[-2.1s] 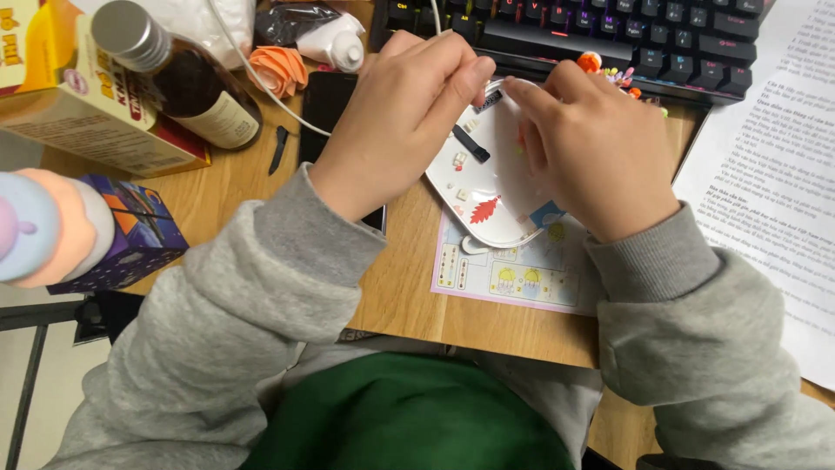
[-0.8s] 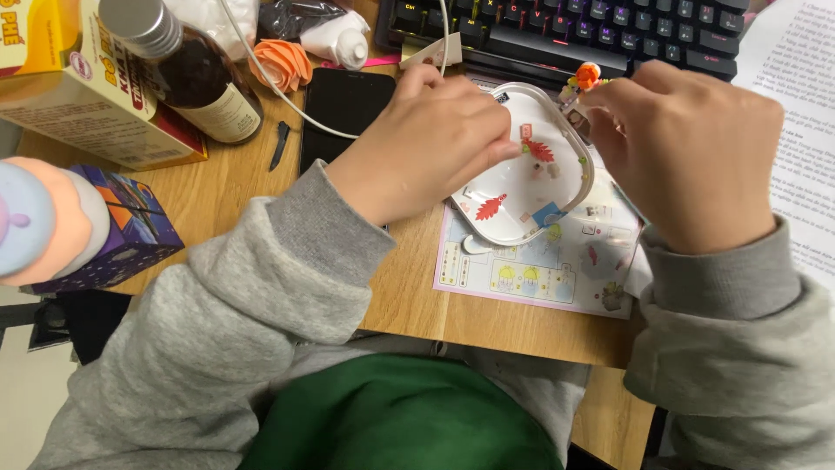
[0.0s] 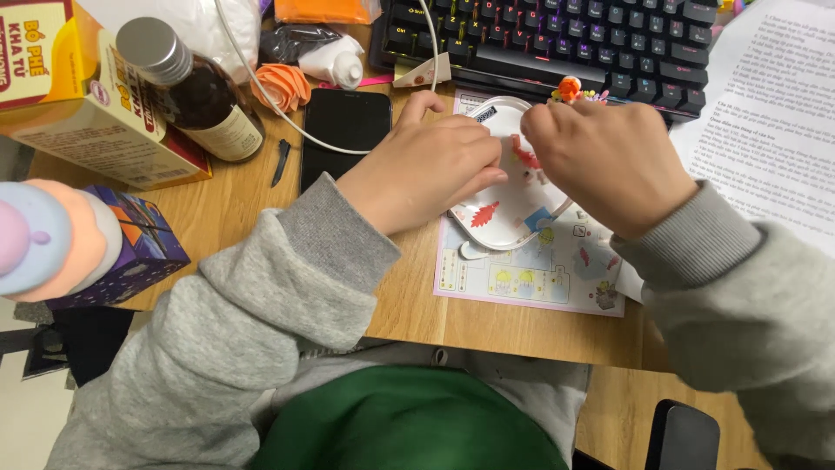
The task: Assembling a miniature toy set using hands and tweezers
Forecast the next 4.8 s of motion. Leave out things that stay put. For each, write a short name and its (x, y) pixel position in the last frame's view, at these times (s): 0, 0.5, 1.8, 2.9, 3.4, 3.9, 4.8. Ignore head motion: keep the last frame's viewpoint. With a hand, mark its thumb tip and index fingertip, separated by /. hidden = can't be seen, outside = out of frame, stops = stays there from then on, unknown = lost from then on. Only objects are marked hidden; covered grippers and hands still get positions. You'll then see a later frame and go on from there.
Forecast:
tiny white stick-shaped toy piece: hidden (538, 132) (537, 150) (547, 138) (507, 69) (515, 76) (498, 69)
left hand: (505, 174)/(475, 177) (542, 131)/(529, 122) (540, 145)/(541, 137) (550, 145)/(545, 131) (510, 67)/(494, 69) (518, 73)/(502, 82) (500, 65)/(494, 67)
right hand: (560, 123)/(563, 144) (546, 130)/(535, 143) (537, 155)/(524, 163) (578, 148)/(566, 145) (574, 229)/(581, 211) (519, 248)/(540, 249) (553, 193)/(554, 190)

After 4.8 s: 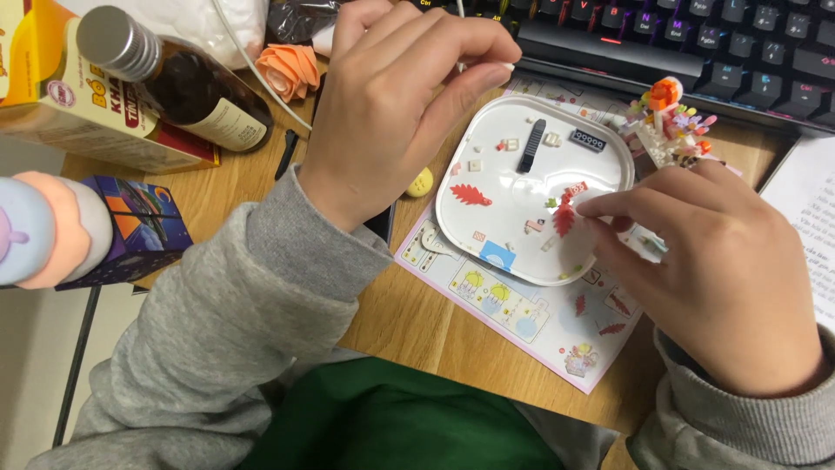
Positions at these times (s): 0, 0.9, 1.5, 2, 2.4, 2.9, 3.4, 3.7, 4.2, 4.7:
tiny white stick-shaped toy piece: (506, 67) (517, 71) hidden hidden hidden hidden (516, 137) (529, 144) (557, 160) (537, 104)
left hand: (506, 61)/(502, 63) (514, 66)/(507, 67) (508, 76)/(513, 62) (520, 120)/(507, 122) (509, 142)/(502, 145) (510, 139)/(503, 139) (507, 141)/(504, 139) (513, 130)/(511, 128) (553, 154)/(563, 131) (532, 104)/(531, 90)
right hand: (589, 220)/(590, 217) (591, 247)/(564, 231) (600, 260)/(581, 237) (494, 239)/(491, 231) (492, 242)/(476, 232) (489, 243)/(482, 231) (486, 243)/(494, 234) (548, 202)/(546, 199) (571, 175)/(553, 171) (539, 191)/(547, 183)

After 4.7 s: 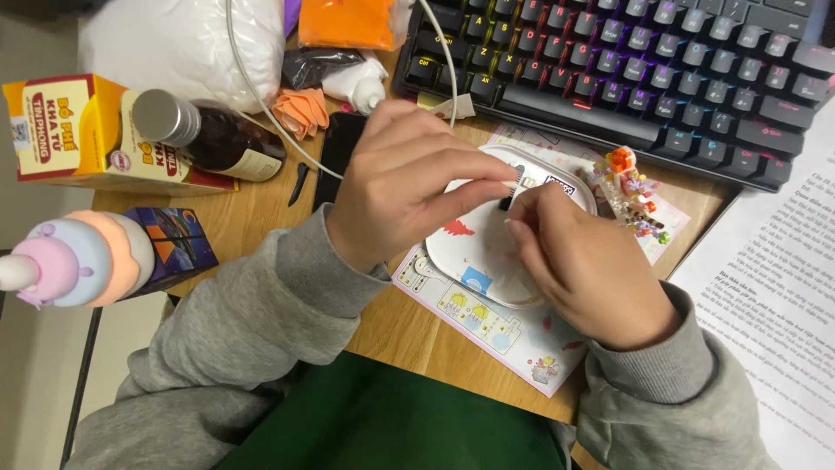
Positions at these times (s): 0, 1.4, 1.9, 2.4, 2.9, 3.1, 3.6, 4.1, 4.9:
tiny white stick-shaped toy piece: (510, 185) hidden hidden (496, 212) (483, 199) (478, 193) (465, 191) (464, 190) (475, 205)
left hand: (506, 186)/(506, 173) (504, 202)/(482, 195) (497, 208)/(474, 200) (493, 210)/(475, 206) (475, 197)/(470, 195) (474, 191)/(466, 186) (469, 192)/(452, 181) (458, 186)/(455, 180) (472, 199)/(457, 196)
right hand: (518, 230)/(526, 221) (487, 287)/(477, 271) (482, 279)/(453, 257) (598, 277)/(582, 259) (561, 329)/(564, 314) (525, 322)/(532, 311) (556, 318)/(553, 308) (585, 332)/(583, 320) (562, 265)/(560, 257)

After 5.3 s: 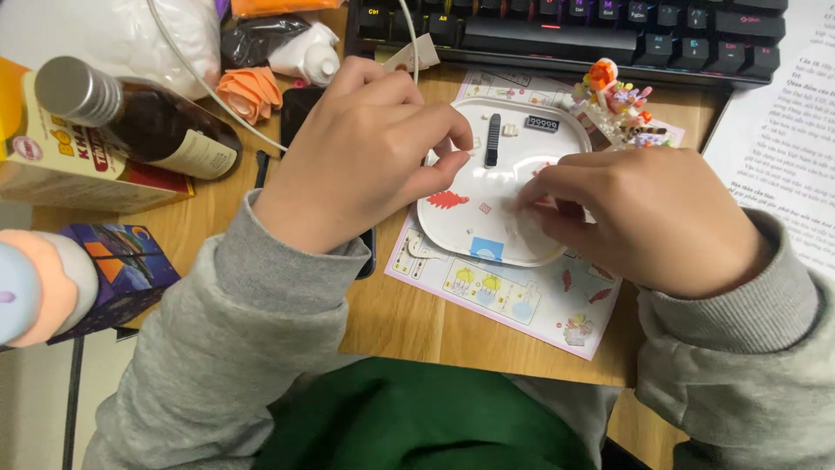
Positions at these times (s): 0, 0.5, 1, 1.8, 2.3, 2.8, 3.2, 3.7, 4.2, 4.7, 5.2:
tiny white stick-shaped toy piece: (467, 153) hidden hidden (518, 145) (519, 156) (496, 118) (529, 143) (586, 117) (590, 221) (589, 236) (582, 234)
left hand: (461, 136)/(448, 146) (463, 133)/(434, 128) (464, 125)/(447, 122) (512, 141)/(507, 138) (514, 150)/(504, 149) (490, 116)/(481, 116) (528, 152)/(518, 141) (526, 155)/(547, 121) (492, 169)/(503, 168) (466, 136)/(473, 137) (441, 104)/(448, 110)
right hand: (541, 207)/(543, 209) (551, 218)/(541, 210) (513, 226)/(529, 221) (524, 156)/(589, 90) (528, 160)/(594, 133) (747, 49)/(712, 52) (538, 140)/(547, 139) (596, 113)/(600, 108) (607, 236)/(601, 220) (592, 244)/(593, 236) (589, 242)/(598, 235)

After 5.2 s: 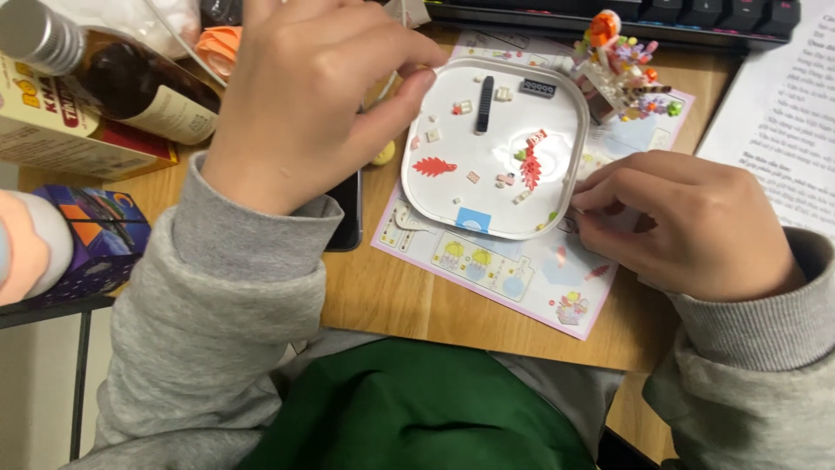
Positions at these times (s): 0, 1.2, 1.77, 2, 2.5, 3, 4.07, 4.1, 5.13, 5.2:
tiny white stick-shaped toy piece: (575, 209) (603, 70) (566, 97) (512, 128) (524, 87) (514, 117) (517, 166) (519, 167) (519, 116) (520, 118)
tiny white square toy piece: (433, 134) (433, 134) (459, 130) (472, 128) (484, 113) (493, 119) (502, 180) (502, 181) (503, 114) (504, 115)
left hand: (421, 61)/(428, 68) (447, 73)/(441, 63) (437, 142)/(426, 130) (467, 126)/(461, 118) (486, 96)/(479, 103) (504, 107)/(494, 102) (512, 187)/(479, 159) (513, 187)/(479, 158) (503, 123)/(491, 119) (505, 127)/(492, 121)
right hand: (582, 218)/(592, 210) (614, 64)/(626, 61) (569, 98)/(571, 100) (511, 130)/(512, 124) (532, 86)/(522, 102) (513, 123)/(514, 108) (518, 179)/(504, 175) (518, 180)/(503, 176) (540, 102)/(537, 106) (536, 103)/(543, 115)

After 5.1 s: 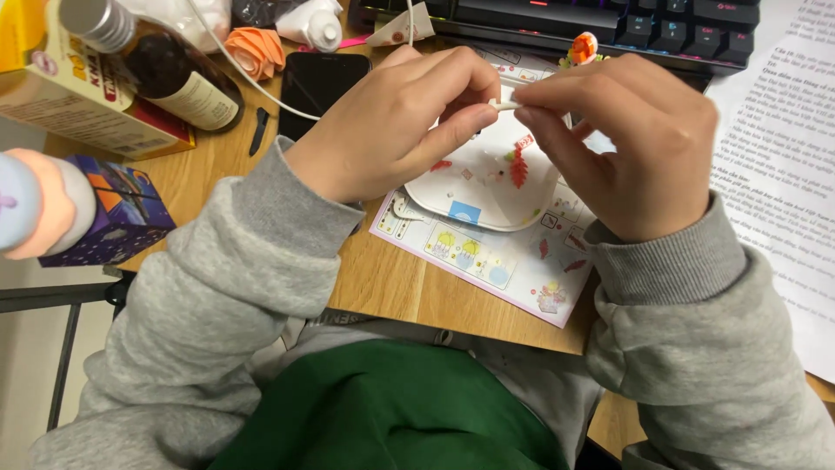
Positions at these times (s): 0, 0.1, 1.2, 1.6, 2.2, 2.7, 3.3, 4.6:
yellow ball-shaped toy piece: hidden hidden hidden (381, 148) (448, 98) (536, 42) (531, 58) (574, 50)
tiny white stick-shaped toy piece: (506, 107) (507, 108) (499, 98) (512, 106) (514, 101) (581, 44) (573, 53) (605, 1)
tiny white square toy piece: (493, 104) (493, 105) (485, 97) (495, 111) (496, 108) (563, 42) (554, 52) hidden
left hand: (492, 112)/(483, 110) (494, 114)/(484, 111) (489, 108)/(479, 103) (395, 162)/(390, 106) (438, 126)/(458, 77) (533, 68)/(550, 0) (526, 87)/(539, 9) outside
right hand: (525, 96)/(522, 98) (521, 96)/(527, 106) (508, 101)/(510, 91) (506, 112)/(511, 107) (514, 109)/(508, 103) (582, 54)/(577, 44) (569, 64)/(563, 54) (558, 74)/(592, 8)

